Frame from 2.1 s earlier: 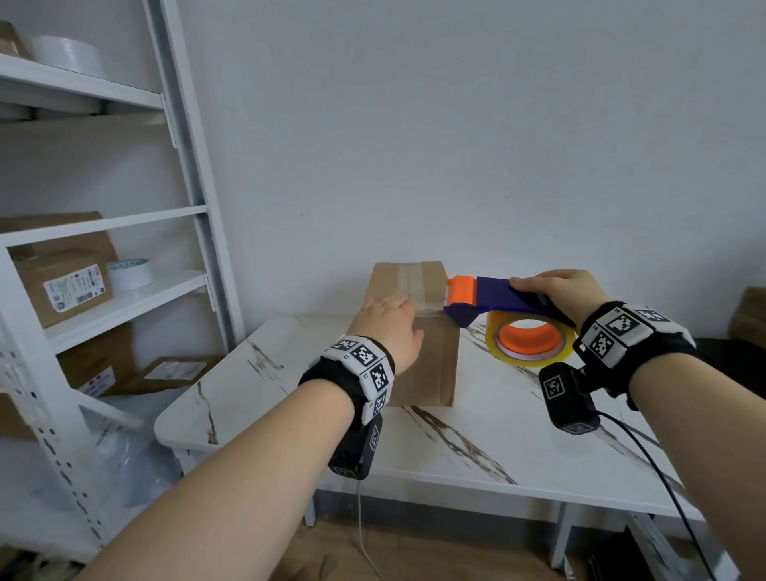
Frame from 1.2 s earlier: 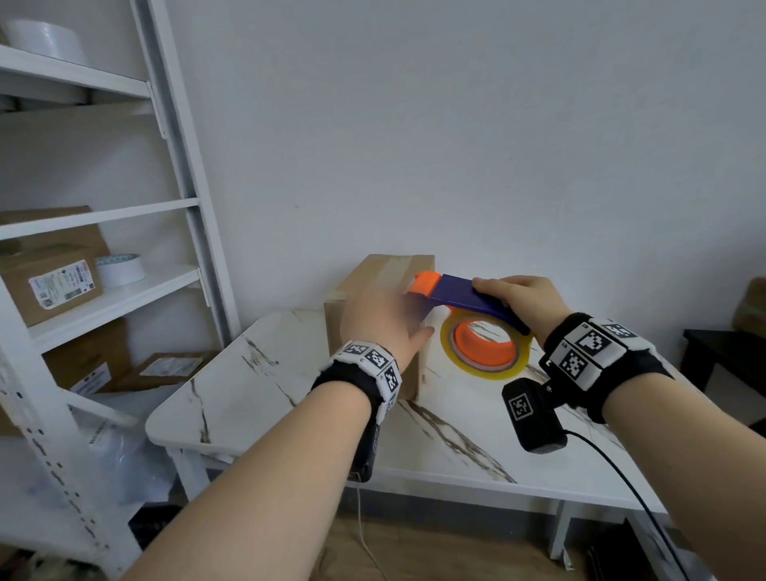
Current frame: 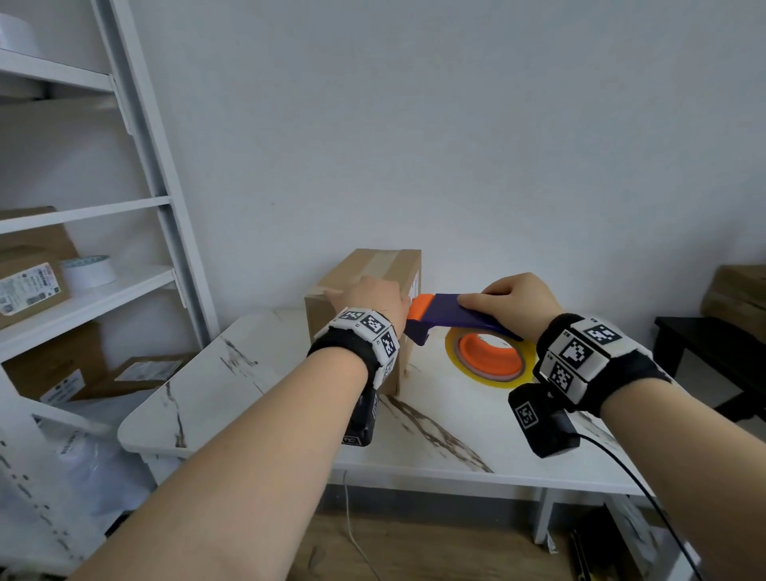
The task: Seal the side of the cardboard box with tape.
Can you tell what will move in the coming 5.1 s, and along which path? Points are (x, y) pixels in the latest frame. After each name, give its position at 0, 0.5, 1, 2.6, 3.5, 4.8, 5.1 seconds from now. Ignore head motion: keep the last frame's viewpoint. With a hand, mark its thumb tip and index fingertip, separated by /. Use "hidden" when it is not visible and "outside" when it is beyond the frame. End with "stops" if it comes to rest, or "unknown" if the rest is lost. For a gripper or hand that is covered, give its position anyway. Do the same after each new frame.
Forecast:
brown cardboard box: (366, 319) (369, 318) (370, 317) (370, 317) (369, 318) (360, 334) (359, 334)
purple and orange tape dispenser: (474, 332) (461, 323) (450, 314) (457, 335) (491, 360) (459, 398) (459, 398)
left hand: (398, 293)/(388, 312) (389, 298)/(383, 306) (382, 300)/(376, 310) (385, 297)/(377, 306) (398, 323)/(387, 302) (301, 320)/(318, 298) (308, 321)/(317, 296)
right hand: (459, 294)/(475, 314) (451, 285)/(479, 297) (452, 275)/(476, 281) (462, 299)/(486, 313) (493, 326)/(513, 337) (423, 311)/(402, 291) (414, 317)/(403, 294)

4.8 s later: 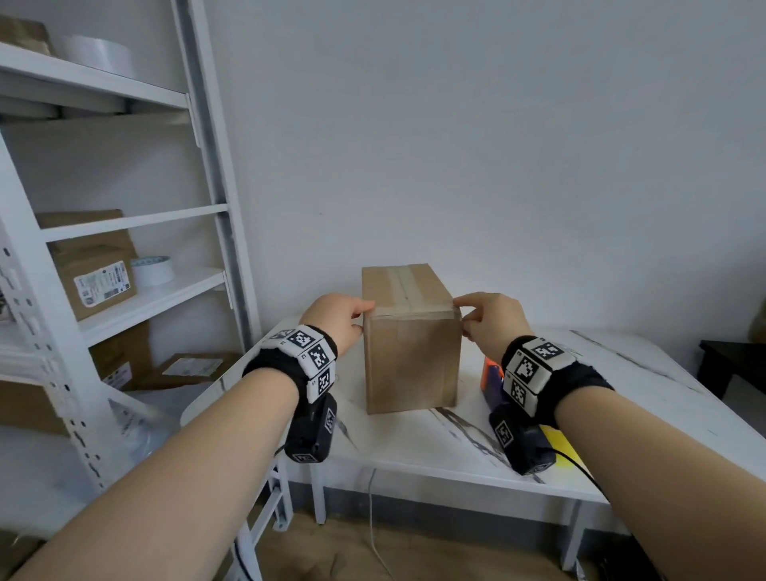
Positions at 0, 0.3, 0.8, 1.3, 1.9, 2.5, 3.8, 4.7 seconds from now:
left hand: (358, 324)/(372, 304) (365, 326)/(371, 302) (379, 329)/(374, 299) (377, 317)/(375, 300) (376, 320)/(373, 303) (388, 317)/(374, 317) (389, 342)/(409, 301) (341, 341)/(319, 290)
right hand: (475, 321)/(453, 301) (466, 326)/(454, 304) (453, 320)/(453, 306) (453, 311)/(454, 306) (399, 316)/(397, 313) (450, 316)/(442, 304) (453, 326)/(451, 325) (473, 332)/(447, 311)

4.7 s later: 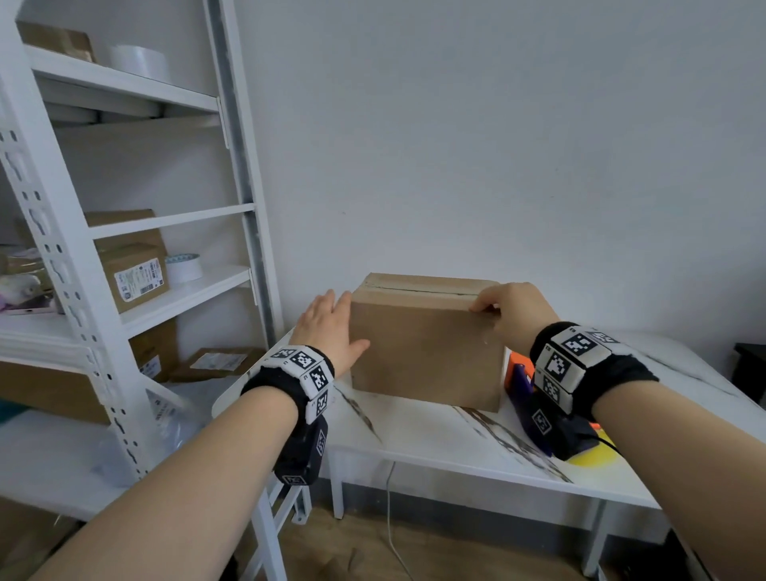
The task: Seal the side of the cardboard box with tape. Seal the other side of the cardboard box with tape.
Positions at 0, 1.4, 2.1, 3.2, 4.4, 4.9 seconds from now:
brown cardboard box: (426, 343) (405, 343) (443, 340) stops
purple and orange tape dispenser: (545, 407) (545, 407) (549, 407) (576, 335) (532, 303) (532, 308)
left hand: (367, 337)/(345, 286) (364, 342)/(372, 307) (429, 336)/(435, 303) (468, 297)/(472, 294) (373, 305)/(379, 312) (384, 312)/(391, 326)
right hand: (499, 329)/(473, 309) (444, 325)/(425, 320) (531, 392)/(557, 402) (577, 277)/(592, 307) (517, 260)/(527, 271) (520, 265)/(529, 277)

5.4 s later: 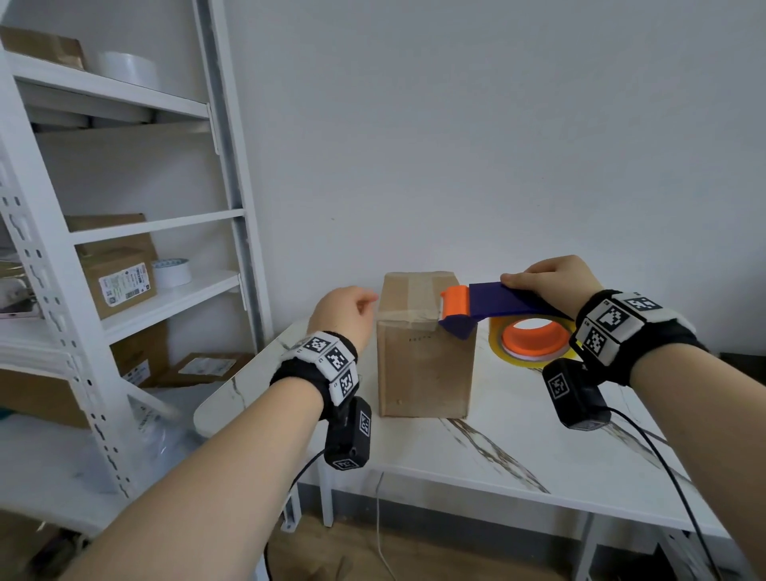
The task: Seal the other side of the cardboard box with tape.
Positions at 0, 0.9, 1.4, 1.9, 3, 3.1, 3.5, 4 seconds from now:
purple and orange tape dispenser: (512, 319) (515, 323) (566, 337) (574, 357) (547, 326) (546, 324) (547, 339) (552, 353)
left hand: (370, 300)/(375, 295) (435, 364)/(428, 318) (445, 348)/(436, 309) (461, 346)/(451, 302) (473, 313)/(468, 317) (473, 313)/(469, 318) (477, 313)/(467, 316) (477, 317)/(468, 323)
right hand: (500, 276)/(514, 292) (497, 285)/(540, 310) (545, 299)/(592, 321) (556, 320)/(596, 345) (525, 293)/(572, 296) (527, 290)/(570, 293) (539, 302)/(574, 312) (541, 310)/(588, 334)

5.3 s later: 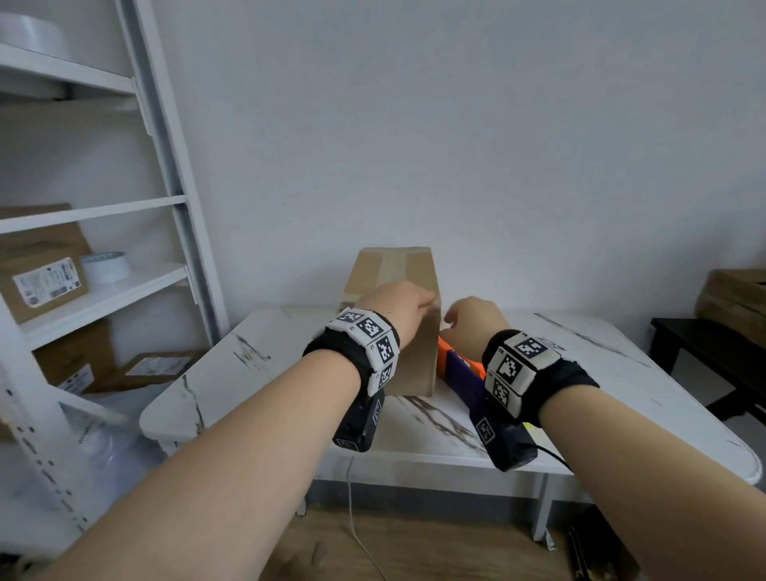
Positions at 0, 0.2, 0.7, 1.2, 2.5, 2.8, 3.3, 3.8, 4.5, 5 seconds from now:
brown cardboard box: (393, 321) (391, 327) (391, 326) (390, 326) (387, 327) (388, 326) (388, 325) (387, 326) (379, 327) (371, 324)
left hand: (420, 304)/(424, 303) (405, 319)/(426, 289) (401, 330)/(415, 306) (403, 338)/(407, 304) (355, 302)/(349, 292) (346, 301)/(348, 289) (347, 304)/(348, 291) (339, 319)/(348, 292) (354, 339)/(361, 296) (343, 319)/(365, 285)
right hand: (448, 328)/(450, 332) (445, 320)/(438, 315) (420, 303)/(425, 287) (415, 295)/(413, 303) (398, 300)/(415, 298) (403, 303)/(417, 300) (372, 304)/(376, 310) (422, 306)/(409, 294) (442, 320)/(443, 329) (367, 322)/(400, 303)

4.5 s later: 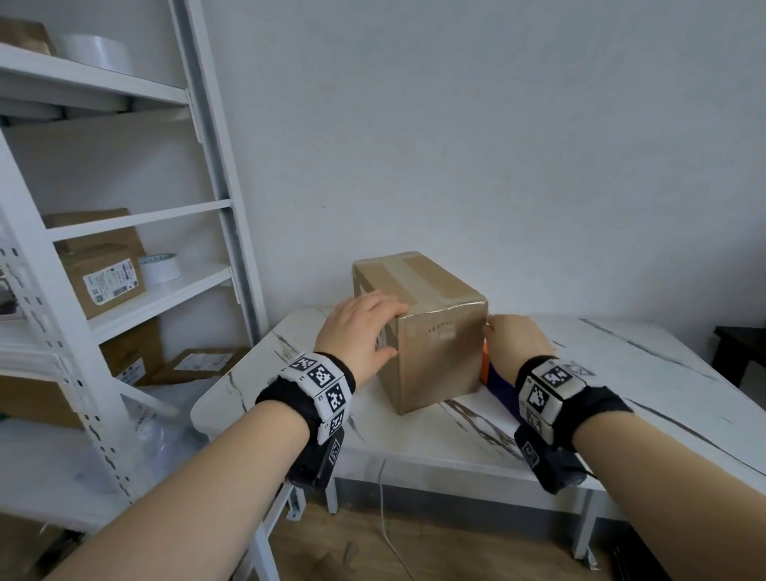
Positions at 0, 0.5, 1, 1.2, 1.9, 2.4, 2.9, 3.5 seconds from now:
brown cardboard box: (421, 331) (414, 327) (411, 326) (400, 323) (401, 319) (414, 303) (414, 293) (414, 292)
left hand: (398, 342)/(404, 299) (386, 322)/(408, 288) (398, 308)/(382, 289) (359, 300)/(371, 284) (399, 311)/(387, 292) (352, 284)/(370, 277) (356, 274)/(372, 243) (378, 295)/(392, 255)
right hand: (487, 324)/(488, 334) (410, 325)/(442, 307) (429, 313)/(429, 290) (432, 311)/(419, 300) (448, 296)/(432, 274) (463, 284)/(447, 280) (453, 277)/(444, 271) (464, 321)/(476, 307)

